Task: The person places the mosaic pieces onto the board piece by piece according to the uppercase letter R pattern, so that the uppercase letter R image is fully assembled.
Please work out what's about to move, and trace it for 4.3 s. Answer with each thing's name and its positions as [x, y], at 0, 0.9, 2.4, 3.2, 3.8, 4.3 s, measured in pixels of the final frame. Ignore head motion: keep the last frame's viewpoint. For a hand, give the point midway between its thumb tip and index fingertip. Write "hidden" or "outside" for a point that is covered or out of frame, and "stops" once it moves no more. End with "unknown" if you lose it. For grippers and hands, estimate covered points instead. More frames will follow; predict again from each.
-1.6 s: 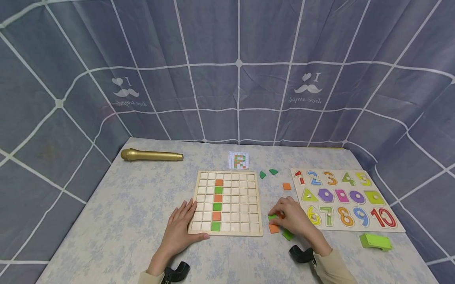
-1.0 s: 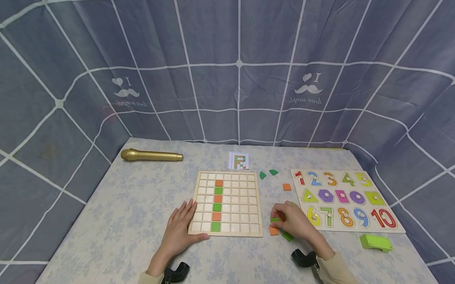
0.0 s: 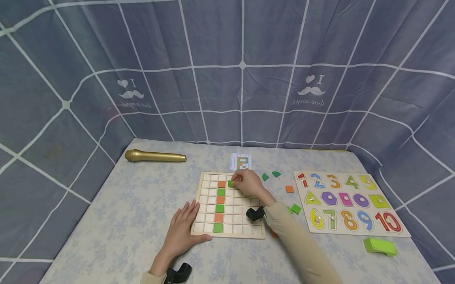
orange square tile: [289, 189] [289, 189] [289, 189] [289, 189] [289, 189] [265, 184]
right hand: [229, 184] [228, 185] [282, 180] [284, 188] [286, 190] [261, 185]

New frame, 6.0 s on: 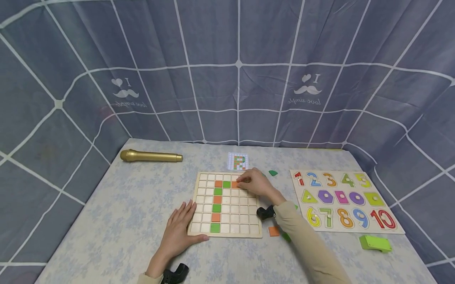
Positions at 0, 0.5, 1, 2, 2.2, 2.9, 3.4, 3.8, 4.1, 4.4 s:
dark green quarter-circle tile: [273, 173] [273, 173] [273, 173] [273, 173] [275, 172] [249, 180] [242, 184] stops
right hand: [235, 183] [256, 169] [269, 169] [270, 173] [271, 174] [246, 181] [239, 184] [240, 185] [240, 186] [244, 186]

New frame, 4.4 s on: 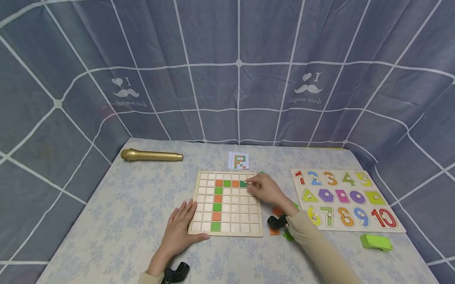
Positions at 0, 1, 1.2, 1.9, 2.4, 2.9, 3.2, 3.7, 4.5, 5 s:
light green square tile: hidden [293, 207] [293, 207] [293, 205] [293, 206] [290, 201] [270, 193] [246, 191] stops
right hand: [244, 185] [282, 197] [285, 201] [288, 206] [287, 207] [285, 203] [268, 196] [244, 190] stops

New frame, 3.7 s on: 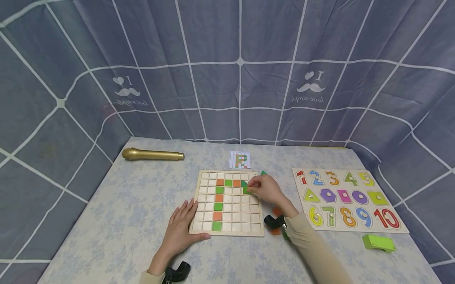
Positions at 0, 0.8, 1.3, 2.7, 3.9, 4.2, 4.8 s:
dark green quarter-circle tile: [264, 173] [264, 173] [264, 173] [264, 173] [263, 177] [252, 190] [244, 199]
right hand: [245, 190] [243, 191] [243, 191] [261, 173] [259, 177] [250, 190] [242, 198]

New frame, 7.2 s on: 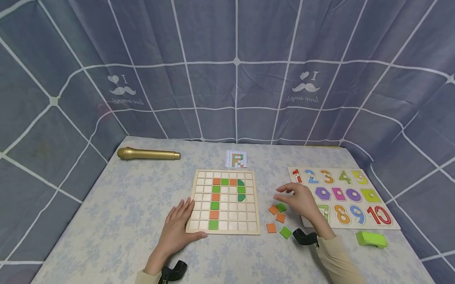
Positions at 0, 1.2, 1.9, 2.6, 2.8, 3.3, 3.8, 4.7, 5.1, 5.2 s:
light green square tile: [282, 207] [281, 206] [282, 204] [246, 195] [234, 194] [225, 197] stops
right hand: [273, 195] [277, 208] [279, 208] [244, 197] [232, 197] [222, 196] [222, 197] [232, 196] [251, 196] [253, 196]

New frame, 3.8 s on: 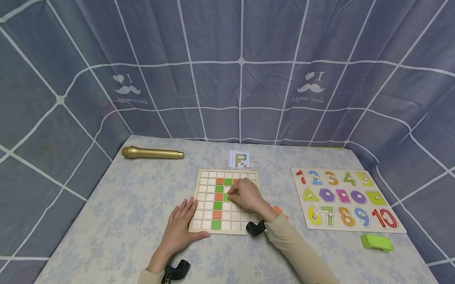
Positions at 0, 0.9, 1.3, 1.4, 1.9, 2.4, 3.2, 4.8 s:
orange square tile: [277, 210] [277, 210] [277, 210] [277, 210] [277, 210] [276, 211] [273, 208] [236, 197]
right hand: [225, 197] [235, 196] [254, 196] [256, 197] [268, 202] [271, 208] [269, 210] [232, 198]

